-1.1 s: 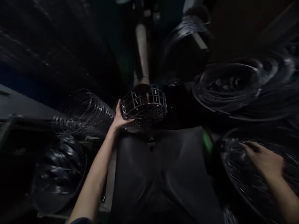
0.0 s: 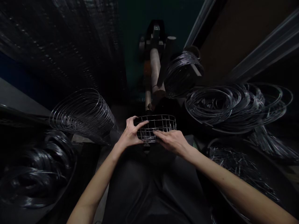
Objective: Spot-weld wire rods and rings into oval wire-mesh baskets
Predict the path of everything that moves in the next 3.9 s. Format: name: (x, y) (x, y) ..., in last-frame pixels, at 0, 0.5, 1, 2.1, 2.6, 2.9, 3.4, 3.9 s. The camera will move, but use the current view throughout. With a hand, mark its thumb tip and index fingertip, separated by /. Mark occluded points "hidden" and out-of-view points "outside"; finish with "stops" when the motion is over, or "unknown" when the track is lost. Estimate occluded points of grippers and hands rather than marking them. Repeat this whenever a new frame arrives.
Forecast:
oval wire welding jig: (155, 129) (156, 124) (154, 120) (149, 113) (151, 112) (148, 112) (152, 122) (154, 123)
oval wire-mesh basket: (155, 128) (155, 123) (154, 118) (149, 112) (151, 111) (148, 111) (152, 120) (154, 121)
small bunch of short wire rods: (155, 131) (155, 127) (154, 122) (158, 108) (173, 107) (171, 127) (152, 122) (152, 121)
left hand: (146, 141)/(148, 121) (145, 137)/(147, 117) (144, 132)/(146, 112) (141, 119)/(142, 100) (141, 123)/(131, 99) (139, 119)/(125, 100) (147, 132)/(147, 114) (150, 133)/(148, 113)
right hand: (158, 139)/(152, 132) (159, 133)/(153, 129) (156, 126)/(152, 123) (158, 112)/(156, 111) (174, 107)/(167, 110) (174, 125)/(170, 128) (151, 125)/(150, 126) (158, 129)/(151, 120)

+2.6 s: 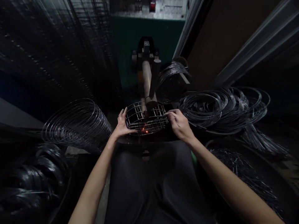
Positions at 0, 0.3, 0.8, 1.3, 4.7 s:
oval wire welding jig: (147, 118) (144, 119) (148, 128) (150, 129) hidden
oval wire-mesh basket: (147, 118) (144, 118) (148, 127) (150, 128) hidden
small bunch of short wire rods: (167, 113) (167, 133) (148, 129) (149, 128) hidden
left hand: (138, 130)/(127, 107) (136, 126)/(121, 108) (144, 139)/(143, 121) (147, 140)/(144, 120) unknown
right hand: (168, 113)/(162, 117) (169, 131)/(166, 133) (147, 131)/(147, 132) (155, 135)/(147, 126) (232, 162)/(228, 160)

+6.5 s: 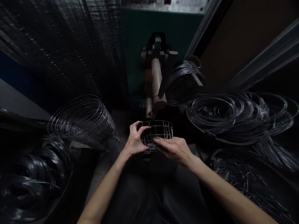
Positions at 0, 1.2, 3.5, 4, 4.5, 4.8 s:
oval wire welding jig: (155, 135) (152, 132) (148, 120) (150, 138) (153, 139) (152, 135)
oval wire-mesh basket: (155, 134) (152, 131) (148, 120) (149, 136) (153, 138) (152, 134)
small bunch of short wire rods: (155, 138) (154, 131) (187, 164) (156, 147) (156, 142) (155, 138)
left hand: (150, 143)/(150, 127) (147, 137)/(148, 119) (142, 130)/(129, 109) (144, 150)/(144, 128) (151, 150)/(152, 130) (151, 146)/(152, 127)
right hand: (158, 143)/(154, 138) (155, 136)/(151, 130) (186, 166)/(184, 166) (154, 149)/(154, 149) (157, 149)/(154, 143) (160, 146)/(154, 138)

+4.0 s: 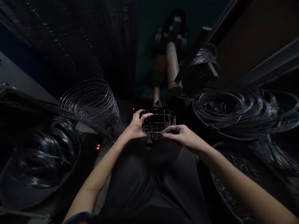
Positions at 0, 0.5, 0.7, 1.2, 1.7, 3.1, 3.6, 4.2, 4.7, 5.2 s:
oval wire welding jig: (157, 124) (159, 127) (159, 123) (157, 120) (155, 120) (153, 112) (156, 114) (162, 118) (163, 137) (166, 146)
oval wire-mesh basket: (157, 123) (160, 125) (160, 121) (157, 119) (155, 119) (153, 109) (153, 106) (101, 112) (85, 92) (67, 75)
small bunch of short wire rods: (164, 133) (162, 129) (163, 125) (162, 121) (161, 117) hidden hidden hidden hidden hidden
left hand: (150, 135)/(152, 114) (157, 136)/(160, 117) (157, 133)/(160, 114) (154, 129)/(159, 110) (154, 127)/(157, 107) (145, 93)/(147, 92) (152, 104)/(154, 104) (78, 88)/(80, 87) (79, 88)/(80, 86) outside
right hand: (163, 134)/(162, 135) (164, 136)/(161, 130) (167, 132)/(161, 125) (166, 127)/(160, 121) (164, 123)/(159, 119) (169, 91)/(166, 93) (169, 86)/(166, 88) (176, 107)/(168, 106) (180, 128)/(174, 128) unknown

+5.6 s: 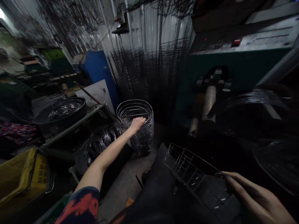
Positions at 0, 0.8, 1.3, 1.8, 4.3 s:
oval wire welding jig: (196, 177) (185, 179) (186, 175) (191, 181) hidden
left hand: (142, 120)/(143, 120) (163, 144)/(165, 139) (170, 155)/(171, 153) (170, 146)/(177, 146) unknown
right hand: (228, 180)/(217, 173) (250, 163)/(244, 162) unknown

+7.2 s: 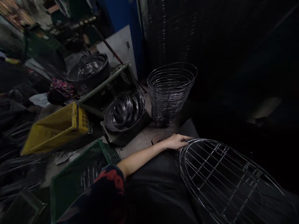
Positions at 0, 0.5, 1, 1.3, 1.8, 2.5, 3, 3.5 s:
oval wire welding jig: (231, 184) (228, 178) (221, 179) (222, 176) (221, 177) (222, 175) (219, 176) (226, 174)
oval wire ring with parallel rods: (231, 180) (228, 175) (221, 176) (223, 174) (222, 175) (223, 174) (220, 175) (227, 173)
oval wire ring: (229, 183) (226, 178) (220, 178) (222, 176) (221, 177) (222, 176) (218, 177) (228, 177)
left hand: (189, 144)/(194, 139) (187, 144)/(192, 139) (190, 141)/(194, 136) (191, 141)/(193, 136) (193, 141)/(193, 136) (194, 141)/(194, 134) (194, 142)/(194, 136) (186, 138)/(187, 132)

